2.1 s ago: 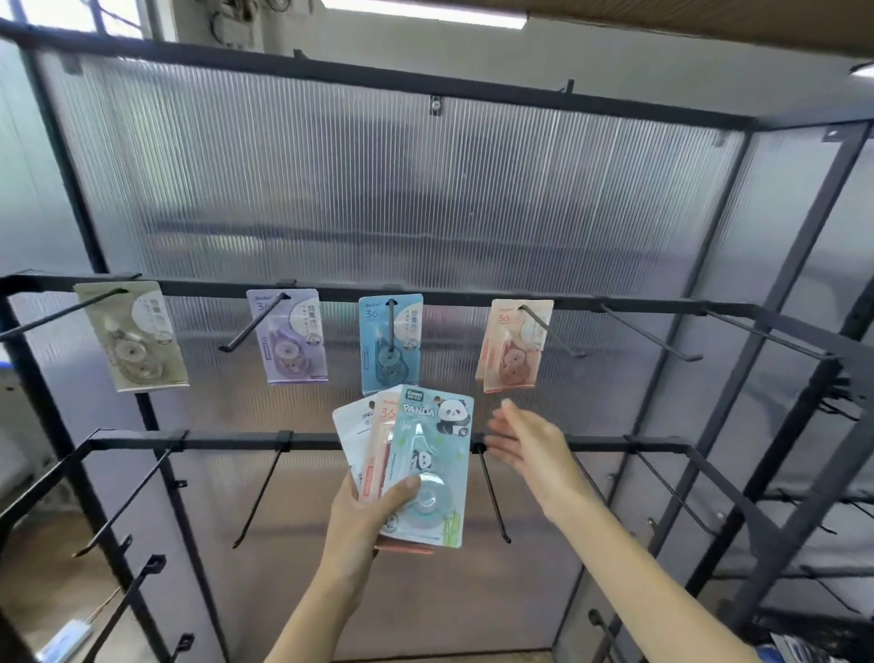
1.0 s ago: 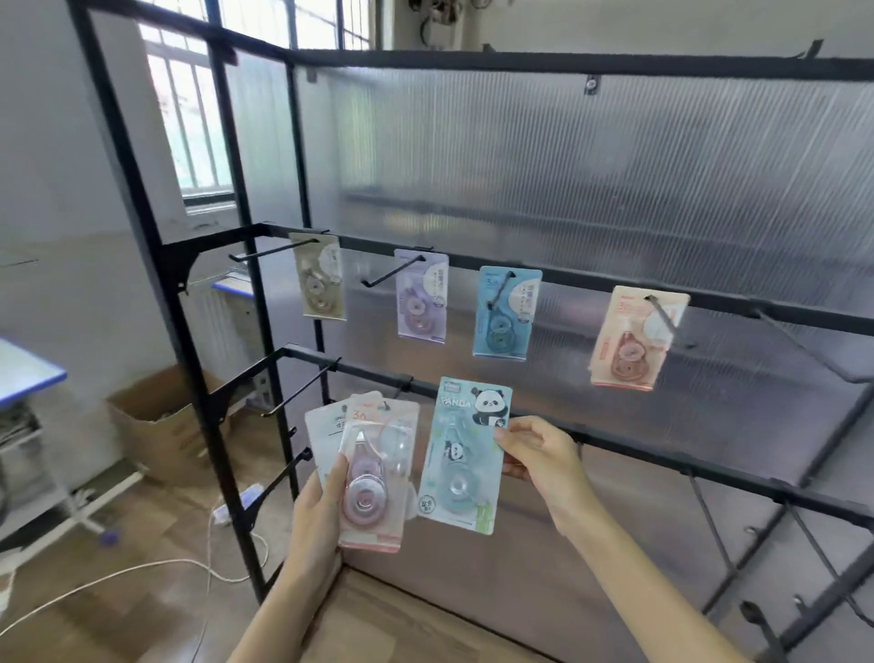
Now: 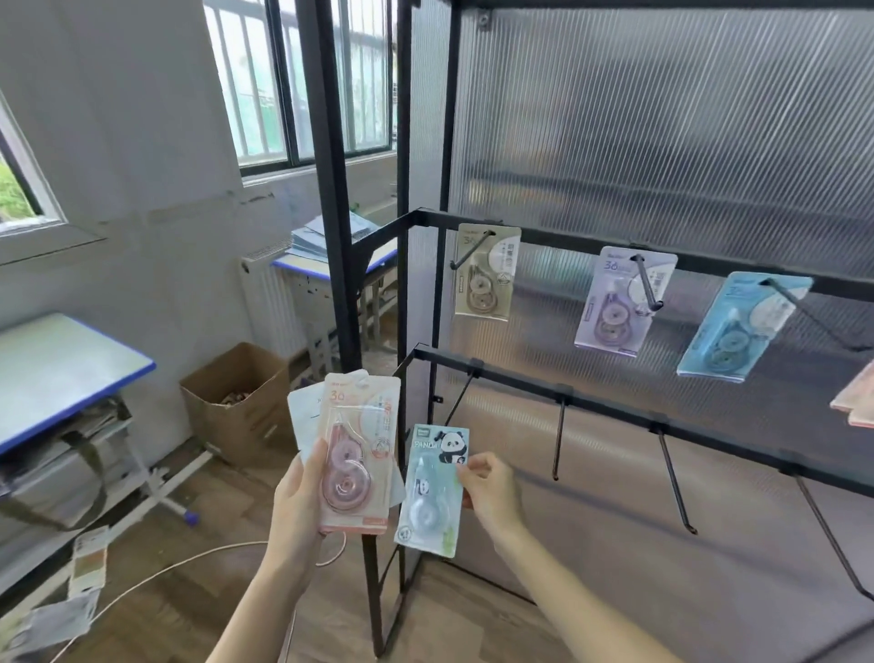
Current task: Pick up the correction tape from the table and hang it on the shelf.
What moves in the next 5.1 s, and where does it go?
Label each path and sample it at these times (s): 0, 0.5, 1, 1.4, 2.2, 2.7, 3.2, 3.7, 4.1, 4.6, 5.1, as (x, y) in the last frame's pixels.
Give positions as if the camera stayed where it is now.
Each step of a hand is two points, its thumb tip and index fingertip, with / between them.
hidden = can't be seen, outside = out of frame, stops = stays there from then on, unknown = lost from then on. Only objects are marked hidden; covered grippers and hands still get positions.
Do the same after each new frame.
teal panda correction tape pack: (433, 489) (466, 415) (470, 398) stops
pink correction tape pack: (358, 452) (390, 452) (427, 448) (523, 476) outside outside outside outside stops
white correction tape pack: (306, 431) (342, 419) (379, 413) (478, 433) (836, 549) outside outside outside outside outside outside
left hand: (325, 441)/(343, 451) (365, 430)/(375, 440) (398, 433)/(414, 438) (496, 449)/(509, 452) (763, 516)/(780, 519) (855, 550)/(867, 554) outside outside outside outside outside
right hand: (458, 468)/(461, 470) (481, 408)/(483, 416) (496, 389)/(486, 398) (569, 433)/(560, 448) outside outside outside outside outside outside outside

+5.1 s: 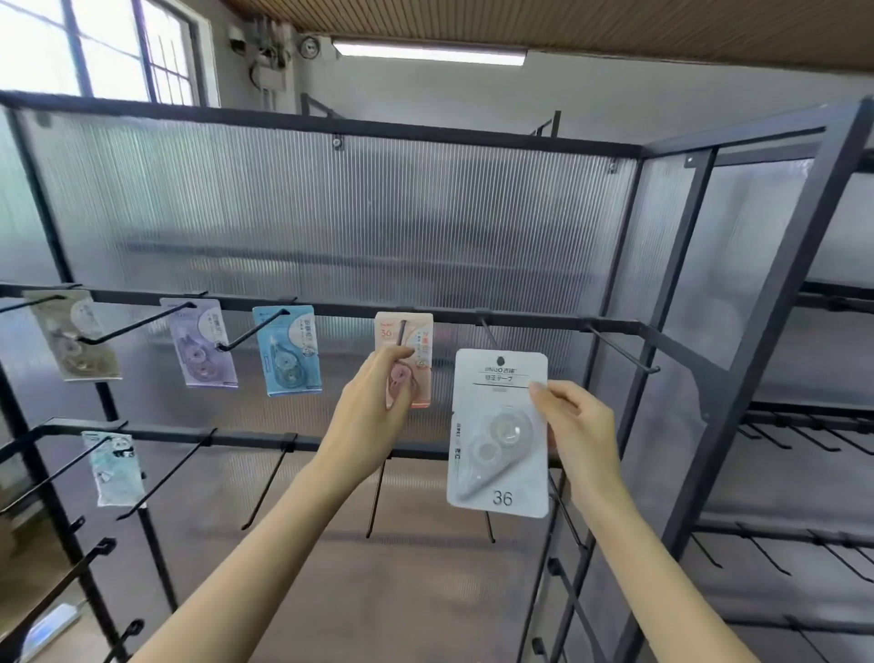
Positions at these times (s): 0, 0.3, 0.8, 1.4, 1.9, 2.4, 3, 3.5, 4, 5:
white correction tape pack: (498, 432) (494, 414) (480, 366) (469, 367) hidden hidden hidden hidden hidden hidden
left hand: (408, 377)/(412, 348) (407, 379)/(413, 348) (405, 382)/(412, 346) (212, 596)/(202, 548) outside outside outside unknown
right hand: (534, 386)/(526, 389) (527, 378)/(521, 385) (510, 341)/(508, 351) (262, 557)/(257, 543) outside outside outside outside unknown

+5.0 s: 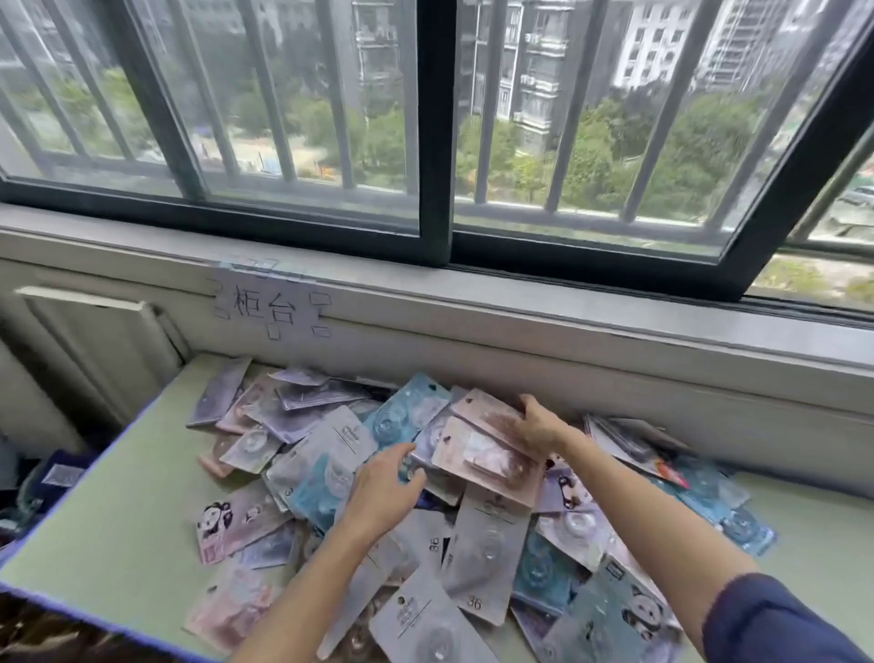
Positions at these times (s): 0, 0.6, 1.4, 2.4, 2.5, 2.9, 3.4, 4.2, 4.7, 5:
pink correction tape pack: (492, 417) (471, 370) (386, 398) (378, 398) (380, 398) (401, 399) (444, 408) outside hidden hidden
pink correction tape pack: (489, 461) (489, 461) (486, 464) (405, 416) (407, 418) (433, 422) (474, 437) outside hidden hidden
purple panda correction tape pack: (563, 488) (563, 488) (563, 488) (527, 455) (526, 454) (564, 415) (573, 461) outside hidden hidden
left hand: (420, 469)/(414, 440) (436, 387)/(434, 386) (381, 403)/(379, 395) (407, 414)/(406, 407) (410, 414)/(410, 409) (433, 418)/(430, 413) (476, 435)/(472, 425) outside unknown
right hand: (493, 417)/(519, 401) (470, 365)/(478, 359) (475, 461)/(497, 445) (562, 462)/(579, 468) (561, 465)/(566, 472) (616, 403)/(620, 401) (633, 442)/(627, 437) outside unknown

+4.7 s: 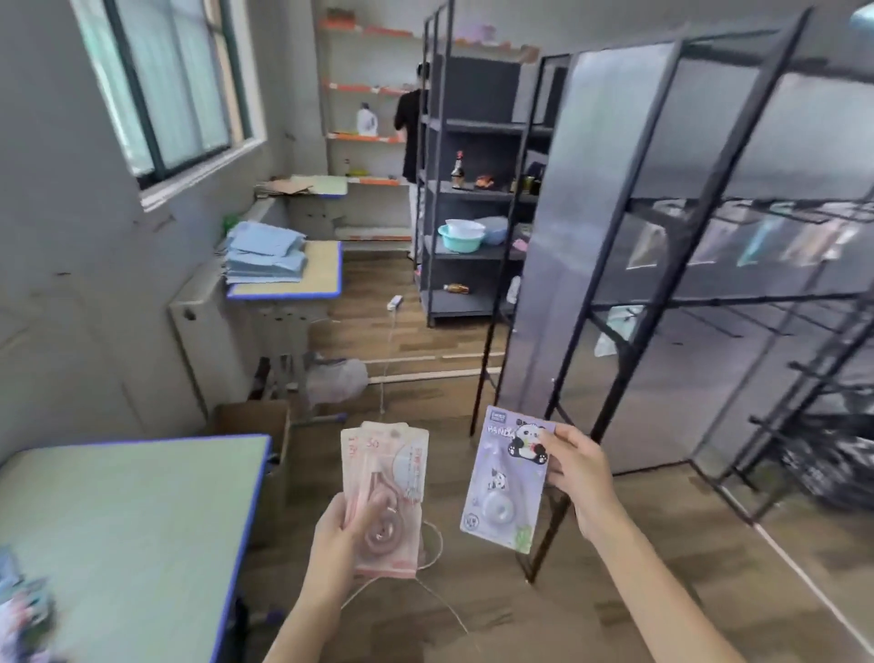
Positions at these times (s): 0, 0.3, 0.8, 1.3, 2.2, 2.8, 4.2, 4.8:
pink correction tape pack: (350, 485) (532, 440) (732, 415) (742, 349) (687, 322) (694, 321) (798, 313) (861, 303)
pink correction tape pack: (386, 502) (640, 446) outside (869, 328) (814, 292) (815, 285) outside outside
purple panda correction tape pack: (507, 478) (682, 471) outside (865, 411) (732, 366) (672, 330) (672, 320) (672, 320)
left hand: (390, 502)/(382, 506) (577, 456)/(544, 469) (788, 438)/(743, 440) (783, 364)/(756, 368) (710, 329)/(699, 331) (729, 321)/(691, 332) (801, 310)/(791, 313) (862, 303)/(858, 303)
right hand: (540, 436)/(533, 434) (720, 437)/(715, 433) outside outside (738, 339)/(737, 341) (682, 310)/(680, 316) (863, 292)/(859, 294) outside

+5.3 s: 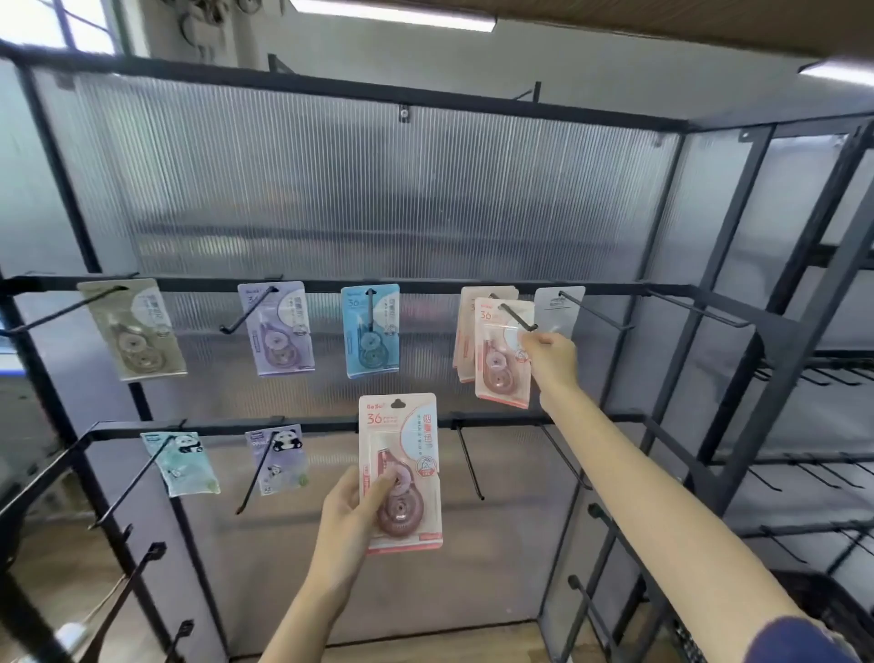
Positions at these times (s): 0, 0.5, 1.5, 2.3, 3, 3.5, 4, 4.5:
pink correction tape pack: (400, 473) (406, 434) (529, 396) (493, 341) hidden hidden hidden hidden
pink correction tape pack: (504, 353) (474, 322) (474, 322) (474, 322) hidden hidden hidden hidden
left hand: (393, 474)/(400, 471) (399, 438)/(407, 432) (389, 338)/(393, 322) (382, 357)/(372, 313) outside outside unknown
right hand: (523, 335)/(516, 346) (473, 362)/(467, 373) (560, 354)/(552, 355) (525, 334)/(522, 342) (23, 606)/(25, 562) outside outside unknown

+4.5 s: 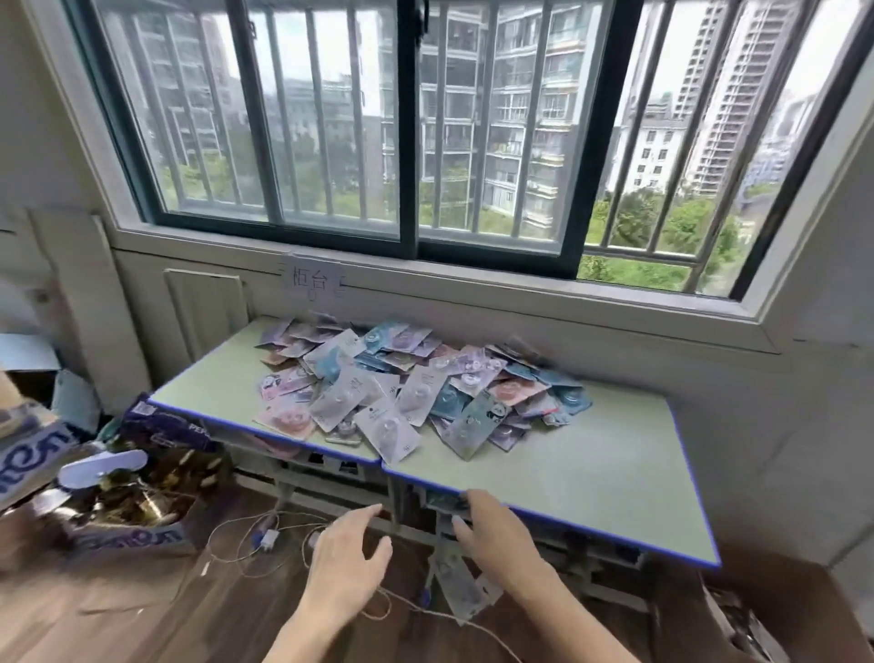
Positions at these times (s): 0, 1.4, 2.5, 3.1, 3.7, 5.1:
purple correction tape pack: (408, 339) (382, 306) (383, 286) (300, 282) (294, 283) (348, 273)
white correction tape pack: (335, 351) (335, 351) (335, 351) (338, 350) (355, 312) (369, 310)
left hand: (385, 539)/(379, 504) (333, 359)/(335, 347) (367, 305)/(370, 308) (311, 302)/(308, 301) (305, 303)/(304, 303) (365, 308)/(366, 306)
right hand: (455, 514)/(462, 496) (388, 345)/(394, 348) (401, 304)/(401, 306) (351, 331)/(363, 332) (362, 302)/(367, 300) (464, 361)/(489, 362)

